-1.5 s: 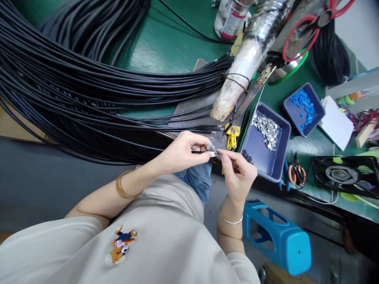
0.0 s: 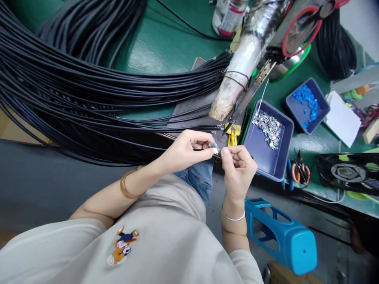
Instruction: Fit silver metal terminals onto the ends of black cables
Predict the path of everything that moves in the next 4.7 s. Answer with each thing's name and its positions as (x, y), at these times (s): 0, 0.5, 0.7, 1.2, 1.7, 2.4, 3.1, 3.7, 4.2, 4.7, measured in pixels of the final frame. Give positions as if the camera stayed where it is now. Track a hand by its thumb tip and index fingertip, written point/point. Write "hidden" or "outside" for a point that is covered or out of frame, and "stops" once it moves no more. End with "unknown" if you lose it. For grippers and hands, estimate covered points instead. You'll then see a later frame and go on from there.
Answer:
black cable with silver terminal: (214, 150) (215, 143) (217, 141) (218, 137) (218, 137) (217, 140) (218, 138) (218, 141) (217, 139) (218, 137)
left hand: (216, 152)/(210, 156) (217, 145)/(212, 149) (219, 143)/(213, 146) (222, 139)/(217, 141) (221, 140)/(216, 143) (221, 144)/(216, 146) (221, 140)/(217, 141) (222, 144)/(215, 146) (219, 141)/(216, 144) (220, 139)/(218, 141)
right hand: (223, 149)/(222, 156) (247, 154)/(257, 146) (227, 151)/(229, 151) (225, 147)/(227, 148) (224, 149)/(227, 151) (223, 150)/(227, 151) (224, 148)/(228, 150) (224, 150)/(227, 151) (223, 149)/(227, 150) (225, 147)/(228, 149)

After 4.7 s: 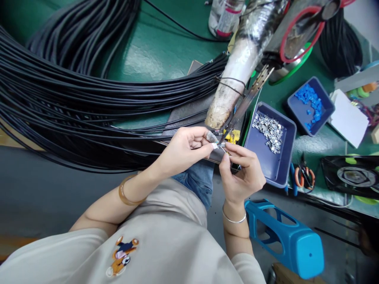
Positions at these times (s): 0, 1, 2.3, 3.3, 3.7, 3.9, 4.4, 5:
black cable with silver terminal: (216, 146) (213, 150) (210, 155) (214, 147) (215, 145) (214, 145) (211, 151) (213, 148)
left hand: (217, 147)/(215, 150) (214, 151)/(212, 154) (213, 158)/(209, 157) (219, 151)/(212, 152) (220, 149)/(214, 148) (218, 152)/(212, 151) (213, 155)/(209, 158) (217, 150)/(211, 154)
right hand: (223, 155)/(226, 158) (221, 159)/(223, 161) (230, 159)/(231, 160) (220, 158)/(223, 159) (221, 156)/(223, 158) (220, 157)/(223, 158) (219, 163)/(221, 165) (221, 159)/(223, 160)

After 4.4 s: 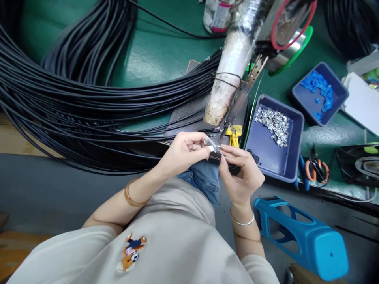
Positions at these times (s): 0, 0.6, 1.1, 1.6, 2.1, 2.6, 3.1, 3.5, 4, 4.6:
black cable with silver terminal: (212, 148) (214, 145) (215, 141) (216, 142) (215, 145) (214, 148) (205, 158) (195, 135) (186, 112) (170, 114)
yellow plastic clip tool: (234, 134) (234, 134) (234, 134) (234, 134) (234, 134) (234, 134) (234, 134) (235, 137) (235, 146) (232, 142)
thin silver solder wire: (251, 115) (253, 111) (251, 108) (251, 108) (251, 110) (250, 116) (264, 107) (257, 117) (255, 121) (251, 119)
left hand: (214, 152)/(210, 155) (218, 147)/(212, 151) (218, 143)/(214, 146) (218, 144)/(214, 147) (217, 147)/(212, 151) (218, 149)/(214, 155) (205, 160)/(209, 160) (191, 138)/(196, 138) (188, 115)/(186, 117) (173, 120)/(169, 121)
right hand: (221, 159)/(223, 161) (222, 155)/(224, 156) (223, 152)/(225, 153) (224, 152)/(226, 154) (223, 155)/(226, 156) (223, 156)/(223, 156) (239, 144)/(242, 150) (231, 144)/(240, 155) (229, 153)/(239, 168) (227, 150)/(236, 164)

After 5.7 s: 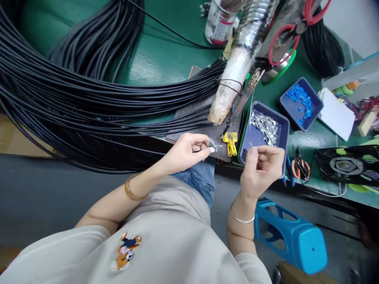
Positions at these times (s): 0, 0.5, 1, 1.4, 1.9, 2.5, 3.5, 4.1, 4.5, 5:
black cable with silver terminal: (211, 148) (217, 144) (218, 141) (218, 140) (217, 141) (217, 141) (214, 146) (213, 155) (215, 157) (213, 154)
thin silver solder wire: (250, 126) (250, 120) (251, 116) (251, 115) (250, 115) (251, 115) (250, 116) (250, 122) (249, 122) (246, 126)
left hand: (214, 151)/(209, 155) (219, 145)/(212, 152) (219, 142)/(213, 149) (220, 140)/(215, 147) (218, 141)/(214, 148) (218, 142)/(217, 149) (213, 149)/(212, 150) (215, 155)/(204, 165) (214, 157)/(214, 161) (214, 155)/(210, 163)
right hand: (252, 147)/(251, 152) (223, 152)/(224, 152) (223, 150)/(225, 150) (223, 148)/(224, 149) (222, 149)/(225, 150) (223, 148)/(224, 149) (224, 150)/(225, 150) (229, 155)/(232, 155) (225, 152)/(228, 156) (221, 161)/(219, 149)

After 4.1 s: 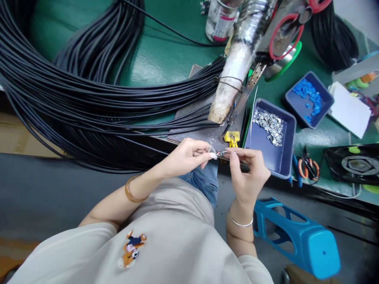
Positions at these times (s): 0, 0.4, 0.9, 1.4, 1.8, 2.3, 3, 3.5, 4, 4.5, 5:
thin silver solder wire: (252, 120) (251, 121) (248, 125) (248, 123) (241, 124) (245, 122) (249, 118) stops
left hand: (216, 154)/(205, 165) (215, 157)/(215, 161) (216, 155)/(211, 163) (215, 155)/(212, 160) (218, 157)/(218, 160) (219, 153)/(217, 157) (219, 150)/(214, 156) (219, 151)/(214, 156) (218, 151)/(213, 156) (219, 151)/(215, 156) (219, 150)/(216, 154)
right hand: (231, 155)/(234, 154) (227, 152)/(230, 156) (222, 161)/(220, 148) (220, 158)/(219, 152) (220, 157)/(219, 159) (244, 161)/(250, 158) (223, 158)/(224, 159) (221, 158)/(222, 158) (222, 158)/(223, 160) stops

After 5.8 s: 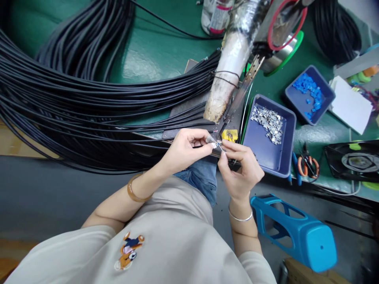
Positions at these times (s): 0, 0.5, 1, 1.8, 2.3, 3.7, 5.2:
black cable with silver terminal: (214, 144) (215, 143) (215, 141) (215, 139) (215, 139) (215, 139) (212, 153)
thin silver solder wire: (246, 115) (245, 114) (245, 113) (244, 112) (244, 111) (245, 110) (245, 125)
left hand: (216, 147)/(211, 152) (217, 146)/(210, 150) (216, 143)/(212, 147) (218, 140)/(214, 145) (217, 140)/(214, 144) (216, 142)/(211, 146) (216, 156)/(215, 159)
right hand: (222, 153)/(222, 156) (222, 151)/(222, 154) (222, 149)/(222, 151) (222, 147)/(224, 149) (222, 147)/(223, 149) (222, 148)/(223, 150) (236, 160)/(237, 158)

